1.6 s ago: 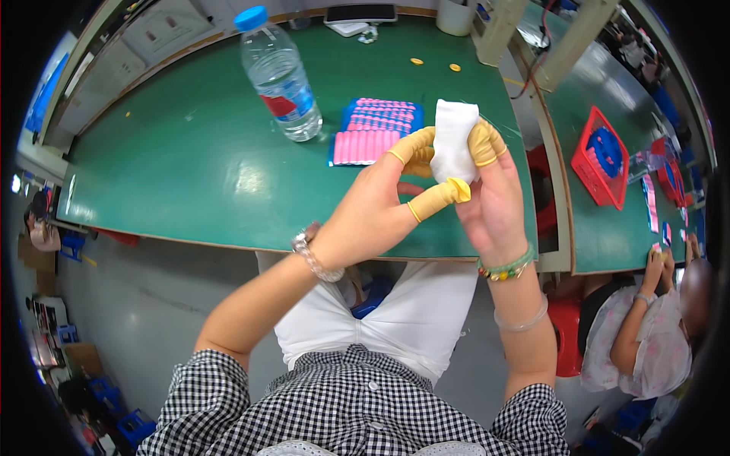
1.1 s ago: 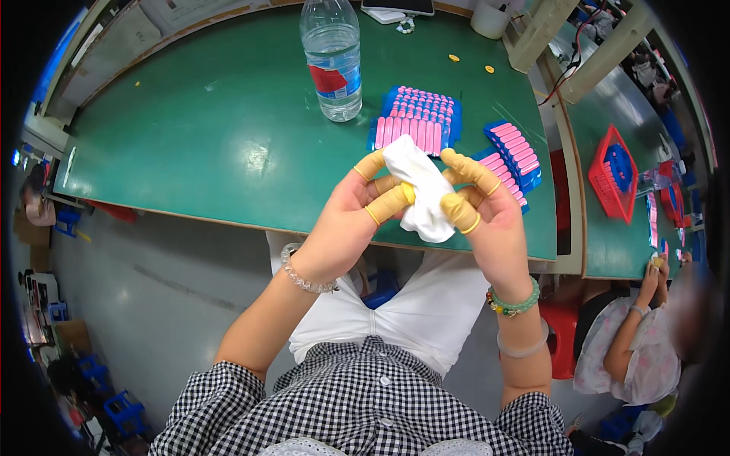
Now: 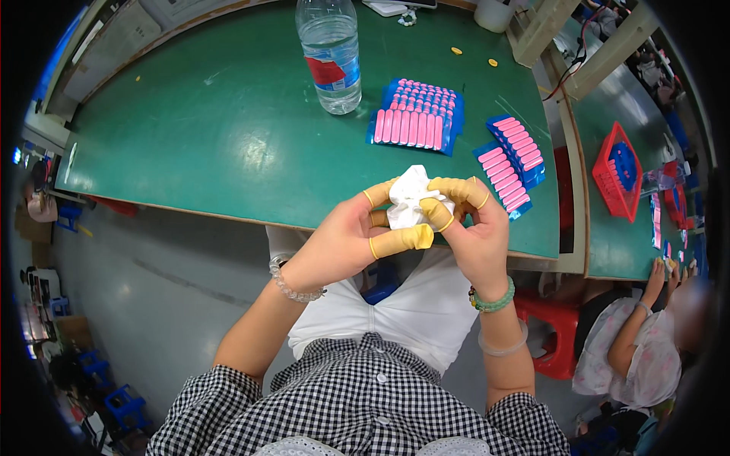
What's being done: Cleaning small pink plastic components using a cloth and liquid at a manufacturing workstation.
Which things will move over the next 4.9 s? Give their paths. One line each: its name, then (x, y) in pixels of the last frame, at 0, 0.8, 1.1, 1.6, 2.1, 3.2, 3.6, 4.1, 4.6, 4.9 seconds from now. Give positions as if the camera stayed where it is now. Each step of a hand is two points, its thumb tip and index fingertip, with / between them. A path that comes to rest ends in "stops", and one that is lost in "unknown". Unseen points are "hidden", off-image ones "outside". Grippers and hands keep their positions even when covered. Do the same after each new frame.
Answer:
white cloth: (411, 199) (432, 180) (413, 199) (408, 182) (430, 194) (443, 187) (472, 181) (502, 230) (485, 238) (473, 227)
clear plastic bottle with blue cap: (331, 51) (331, 51) (331, 51) (331, 51) (331, 51) (331, 51) (326, 43) (389, 139) (375, 126) (357, 111)
left hand: (413, 223)/(416, 186) (419, 212)/(407, 192) (418, 219)/(392, 178) (413, 199)/(382, 163) (415, 227)/(411, 189) (409, 214)/(376, 131) (368, 68)/(323, 31) (368, 151)/(374, 85) (340, 124)/(363, 77) (316, 108)/(359, 87)
right hand: (427, 212)/(432, 184) (438, 197)/(450, 181) (441, 209)/(435, 193) (425, 218)/(438, 200) (435, 217)/(447, 207) (464, 201)/(460, 168) (496, 195)/(490, 166) (537, 229)/(532, 184) (511, 231)/(502, 200) (500, 213)/(486, 188)

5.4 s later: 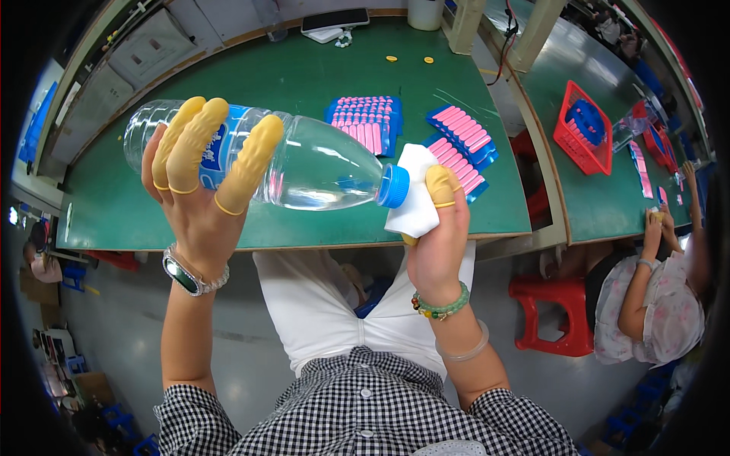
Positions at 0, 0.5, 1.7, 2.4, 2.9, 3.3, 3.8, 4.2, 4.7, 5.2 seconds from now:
white cloth: (414, 194) (397, 200) (442, 184) (433, 184) (395, 199) (396, 191) (414, 184) (423, 181) (419, 234) (463, 226)
clear plastic bottle with blue cap: (268, 155) (265, 137) (238, 97) stops
blue sheet of pink parts: (347, 143) (347, 143) (347, 143) (397, 203) (386, 205) (394, 206) (411, 210) (414, 210) (406, 203) (412, 208)
left hand: (244, 156)/(253, 136) (238, 148)/(254, 118) (281, 120)/(245, 86) (392, 261)/(381, 204) (399, 263)/(421, 228) (394, 264)/(419, 235) (393, 261)/(415, 240) (393, 257)/(405, 222) (387, 254)/(387, 209) (399, 264)/(394, 211)
right hand: (436, 181)/(421, 159) (428, 186)/(405, 164) (460, 178)/(450, 165) (450, 177)/(445, 158) (391, 189)/(402, 180) (386, 184)/(400, 179) (399, 187)/(413, 179) (413, 175)/(427, 171) (422, 222)/(432, 211) (453, 222)/(463, 213)

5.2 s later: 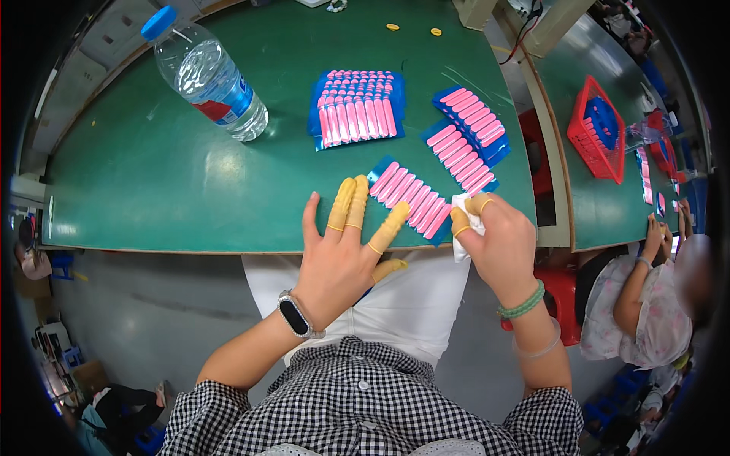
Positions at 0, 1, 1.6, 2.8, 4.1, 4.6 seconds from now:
white cloth: (465, 225) (532, 194) (450, 194) (403, 171) (421, 241) (547, 187)
blue sheet of pink parts: (411, 201) (471, 109) stops
blue sheet of pink parts: (357, 120) (357, 120) (381, 207) (392, 206) (394, 204) (475, 231)
left hand: (393, 259)/(390, 204) (432, 141)/(429, 93) (390, 270)/(391, 212) (392, 266)/(417, 231) (386, 267)/(390, 213) (447, 279)/(457, 219)
right hand: (454, 220)/(466, 211) (550, 186)/(546, 184) (458, 176)/(465, 169) (385, 176)/(398, 170) (415, 249)/(426, 240) (563, 181)/(559, 175)

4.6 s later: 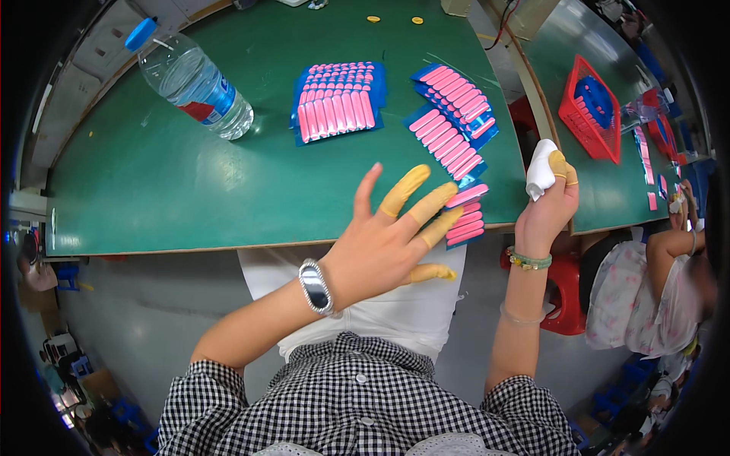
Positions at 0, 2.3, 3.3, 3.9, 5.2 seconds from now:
white cloth: (541, 169) (362, 194) (435, 184) (500, 174) (431, 182)
blue sheet of pink parts: (463, 214) (455, 88) (455, 88) (455, 88) hidden
blue sheet of pink parts: (335, 116) (351, 158) (382, 181) (410, 205) (449, 79)
blue sheet of pink parts: hidden (337, 106) (337, 106) (337, 106) (391, 194)
left hand: (439, 267)/(446, 205) (380, 250)/(398, 210) (376, 247)/(380, 193) (401, 274)/(396, 211) (391, 272)/(403, 219)
right hand: (556, 161)/(552, 156) (351, 185)/(365, 178) (426, 179)/(441, 172) (512, 155)/(512, 156) (430, 171)/(437, 155)

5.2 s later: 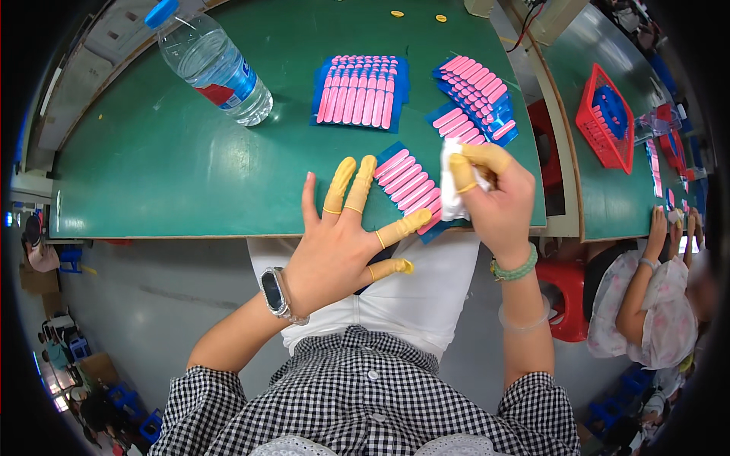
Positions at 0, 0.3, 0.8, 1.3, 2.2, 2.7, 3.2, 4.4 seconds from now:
white cloth: (453, 180) (386, 191) (391, 189) (402, 190) (464, 193) (479, 205) (538, 171) (429, 163)
blue sheet of pink parts: (411, 190) (408, 234) (432, 234) (392, 163) (421, 191) (419, 190) (503, 137) (480, 70)
blue sheet of pink parts: (355, 106) (355, 106) (355, 106) (355, 106) (355, 106) (355, 106) (355, 106) (402, 179)
left hand: (405, 269)/(421, 216) (395, 249)/(424, 221) (397, 244)/(427, 220) (398, 240)/(423, 218) (396, 245)/(397, 191) (410, 258)/(409, 196) (493, 190)/(499, 137) (397, 258)/(410, 208)
right hand: (452, 169)/(460, 154) (381, 179)/(394, 174) (392, 162)/(403, 155) (405, 167)/(419, 166) (447, 199)/(458, 195) (478, 187)/(489, 182) (560, 158)/(555, 159) (422, 151)/(428, 140)

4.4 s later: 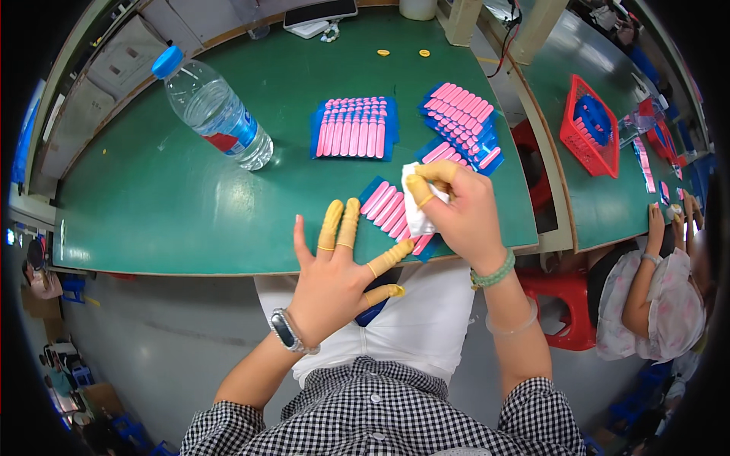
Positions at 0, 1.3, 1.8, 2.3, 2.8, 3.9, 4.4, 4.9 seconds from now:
white cloth: (421, 201) (437, 214) (422, 242) (557, 206) (527, 209) (522, 205) stops
blue sheet of pink parts: (397, 217) (406, 223) (398, 215) (474, 245) (466, 105) (461, 126) (471, 135) (464, 128)
left hand: (398, 291)/(406, 243) (397, 288)/(383, 226) (396, 291)/(394, 233) (437, 314)/(456, 256) (457, 141)/(456, 108) (422, 142)/(465, 112) (441, 159)/(486, 125) (443, 149)/(474, 100)
right hand: (413, 190)/(419, 179) (418, 217)/(427, 211) (420, 258)/(429, 252) (575, 198)/(571, 193) (543, 195)/(541, 196) (539, 194)/(538, 192) stops

